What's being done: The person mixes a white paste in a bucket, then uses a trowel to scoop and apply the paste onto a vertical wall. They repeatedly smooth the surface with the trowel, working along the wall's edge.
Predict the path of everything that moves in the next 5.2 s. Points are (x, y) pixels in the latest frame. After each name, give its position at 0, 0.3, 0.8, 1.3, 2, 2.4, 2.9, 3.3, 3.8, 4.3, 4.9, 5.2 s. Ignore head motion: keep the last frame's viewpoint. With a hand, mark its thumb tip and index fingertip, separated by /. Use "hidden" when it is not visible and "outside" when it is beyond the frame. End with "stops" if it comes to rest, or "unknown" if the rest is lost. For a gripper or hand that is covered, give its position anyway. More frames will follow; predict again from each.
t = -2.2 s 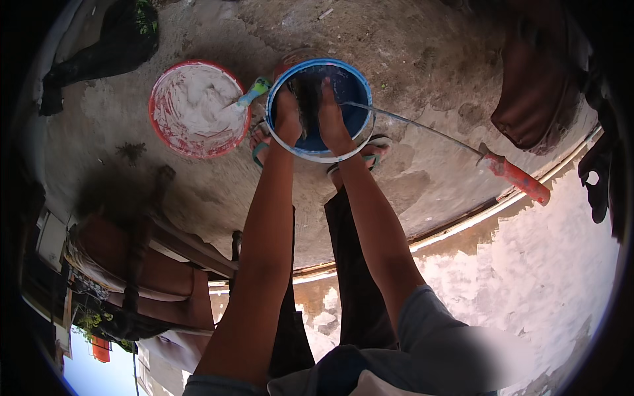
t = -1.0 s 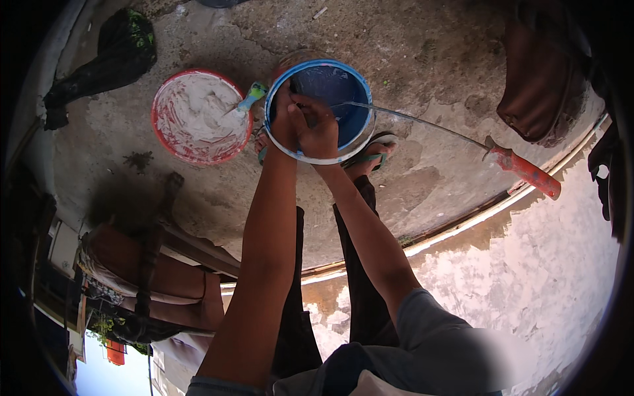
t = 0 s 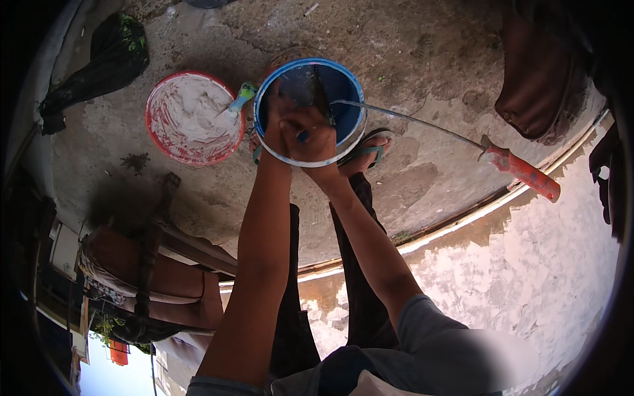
flat rectangular metal scraper: (304, 91) (301, 92) (304, 98) (301, 106) (301, 97) (301, 97) (299, 98) (300, 98) (302, 96) (302, 94) (309, 96) (305, 100)
left hand: (281, 89)/(298, 85) (289, 96)/(295, 89) (294, 90)/(294, 89) (279, 99)/(287, 90) (308, 109)/(304, 100) (282, 104)/(291, 99) (278, 106)/(284, 98) (278, 101)/(287, 91) (287, 96)/(292, 91) (294, 91)/(300, 90) (296, 92)/(303, 92) (282, 87)/(296, 84)
right hand: (282, 126)/(286, 115) (300, 98)/(312, 72) (296, 77)/(303, 77) (298, 91)/(306, 85) (303, 73)/(310, 76) (304, 74)/(310, 76) (300, 72)/(309, 76) (296, 85)/(307, 89) (304, 80)/(312, 84) (304, 78)/(315, 79) (313, 81)/(320, 76) (316, 92)/(317, 77)

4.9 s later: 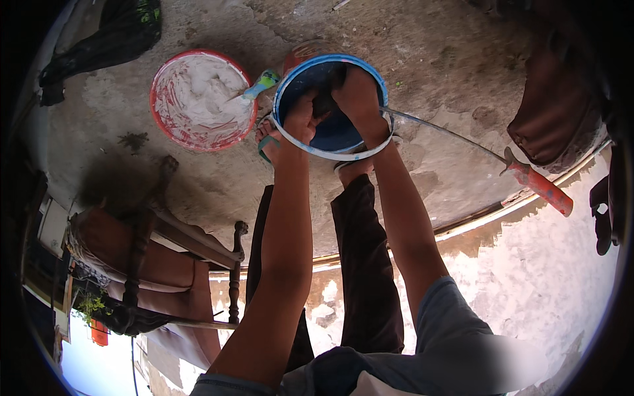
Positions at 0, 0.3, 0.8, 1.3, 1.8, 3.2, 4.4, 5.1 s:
flat rectangular metal scraper: (326, 91) (323, 95) (333, 94) (315, 95) (317, 91) (322, 89) (335, 160) (231, 209)
left hand: (313, 85)/(320, 86) (299, 78)/(313, 77) (322, 66)/(320, 69) (305, 73)/(314, 71) (303, 81)/(305, 74) (300, 84)/(302, 82) (320, 162)/(304, 138) (222, 218)/(214, 215)
right hand: (333, 77)/(340, 72) (337, 89)/(341, 74) (347, 94)/(353, 81) (321, 84)/(310, 79) (335, 61)/(332, 71) (340, 58)/(331, 68) (370, 163)/(361, 150) (381, 145)/(364, 137)

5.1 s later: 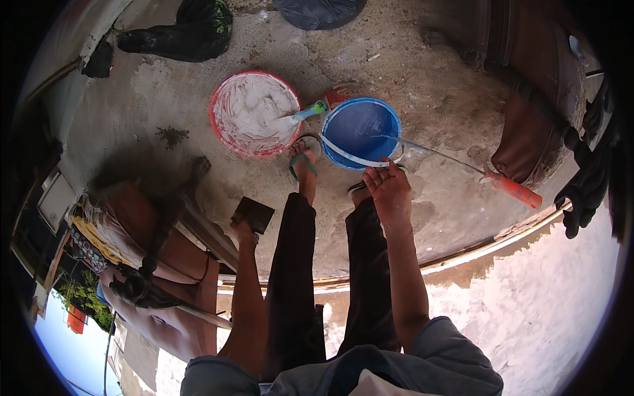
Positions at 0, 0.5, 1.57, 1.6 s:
flat rectangular metal scraper: (253, 215) (224, 166) (217, 168) (218, 167)
left hand: (244, 221)/(236, 218) (218, 167)/(206, 155) (232, 141)/(233, 146) (232, 141)/(233, 147)
right hand: (394, 165)/(383, 158) (399, 166)/(388, 161) (407, 171)/(394, 165) (407, 171)/(395, 164)

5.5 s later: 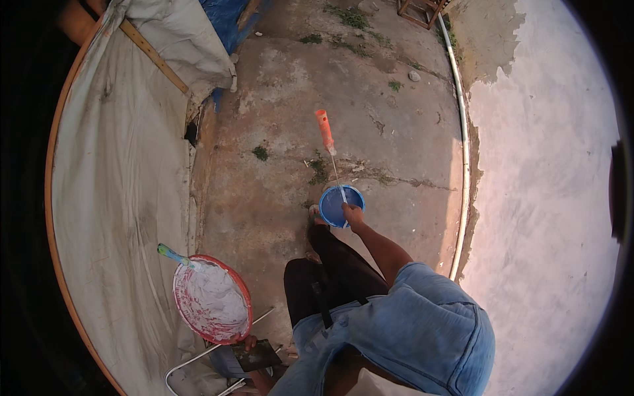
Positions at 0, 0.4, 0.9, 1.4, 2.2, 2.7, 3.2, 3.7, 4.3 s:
flat rectangular metal scraper: hidden (240, 311) (230, 307) (256, 189) (318, 27) outside outside outside outside
blue bucket with white handle: (341, 206) (283, 174) (268, 176) stops
paint roller with orange handle: (331, 150) (257, 133) (232, 137) stops
red basin of white paste: hidden (206, 256) (201, 250) (247, 140) (342, 5) outside outside outside outside
putty knife with green-blue handle: hidden (184, 220) (182, 213) (201, 97) outside outside outside outside outside
right hand: (341, 204)/(341, 212) (281, 173)/(287, 177) (274, 187)/(282, 182) (411, 179)/(412, 187) (412, 67)/(413, 73) (429, 92)/(429, 100) (444, 3)/(443, 7) outside outside

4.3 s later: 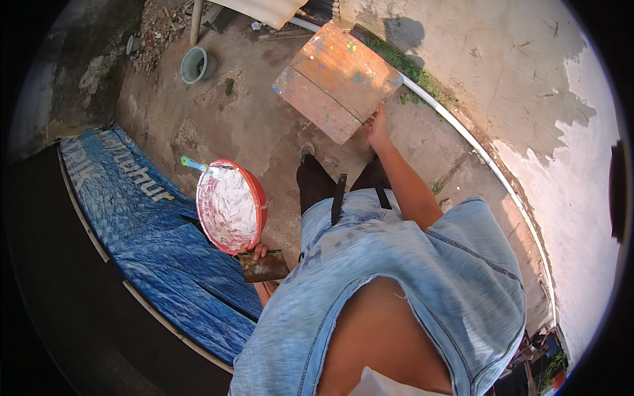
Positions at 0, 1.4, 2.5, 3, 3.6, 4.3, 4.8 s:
flat rectangular metal scraper: (263, 265) (271, 216) (441, 126) (487, 209) (488, 267) (464, 288) (402, 234)
red basin of white paste: (231, 207) (344, 208) (491, 161) (526, 218) (520, 270) (508, 285) (470, 209)
putty knife with green-blue handle: (203, 167) (399, 165) (503, 169) (538, 207) (533, 257) (525, 257) (482, 171)
wooden stool: (338, 85) (393, 247) (363, 259) (406, 297) (415, 312) (407, 311) (407, 311)
left hand: (242, 241)/(247, 238) (298, 194)/(290, 201) (459, 130)/(456, 130) (502, 199)/(501, 204) (503, 258)/(500, 261) (481, 275)/(479, 279) (420, 208)/(419, 215)
right hand: (380, 101)/(362, 105) (389, 297)/(386, 287) (349, 312)/(338, 296) (417, 334)/(403, 328) (417, 347)/(406, 342) (442, 308)/(444, 309) (428, 276)/(421, 277)

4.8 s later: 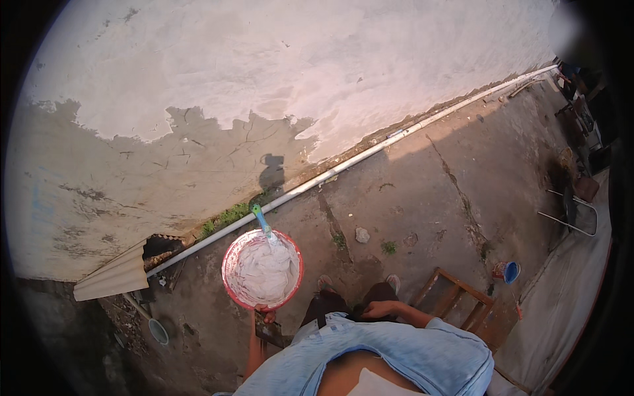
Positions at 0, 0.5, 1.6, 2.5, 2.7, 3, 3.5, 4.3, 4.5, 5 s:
flat rectangular metal scraper: (271, 331) (227, 326) (281, 245) (298, 248) (296, 250) (284, 248) (280, 234) (278, 221) (284, 218) (303, 219)
red basin of white paste: (263, 269) (211, 260) (294, 215) (309, 219) stops
putty knife with green-blue handle: (266, 227) (217, 237) (315, 206) (326, 220) (328, 225) (323, 224) (321, 231) (322, 230) (322, 227) (315, 216)
left hand: (261, 305)/(264, 309) (220, 305)/(222, 308) (289, 233)/(288, 236) (307, 236)/(307, 241) (305, 238)/(307, 242) (296, 235)/(298, 239) (266, 227)/(277, 226) (269, 217)/(276, 216) (277, 219)/(280, 215) (298, 215)/(301, 214)
right hand: (361, 317)/(367, 320) (292, 328)/(295, 328) (327, 203)/(335, 204) (329, 222)/(332, 219) (329, 230)/(333, 226) (325, 228)/(327, 225) (323, 231)/(321, 232) (324, 229)/(320, 232) (326, 228)/(320, 232) (316, 218)/(318, 216)

